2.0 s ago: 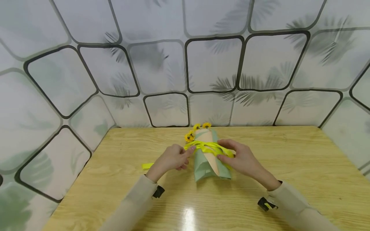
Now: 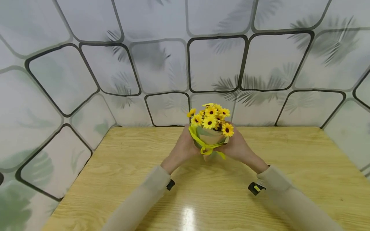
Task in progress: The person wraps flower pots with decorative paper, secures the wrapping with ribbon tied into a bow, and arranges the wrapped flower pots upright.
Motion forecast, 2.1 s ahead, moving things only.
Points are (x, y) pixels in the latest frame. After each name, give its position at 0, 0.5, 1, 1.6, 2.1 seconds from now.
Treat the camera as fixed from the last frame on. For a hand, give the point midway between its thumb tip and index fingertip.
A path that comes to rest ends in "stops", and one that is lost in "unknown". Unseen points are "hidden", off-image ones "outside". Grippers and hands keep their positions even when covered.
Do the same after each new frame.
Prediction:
paper-wrapped pot of yellow flowers: (210, 131) (211, 142) (208, 145) stops
yellow ribbon: (206, 149) (212, 159) (213, 163) (211, 162) hidden
left hand: (205, 135) (210, 145) (208, 152) (186, 151) unknown
right hand: (215, 134) (218, 145) (216, 147) (232, 149) unknown

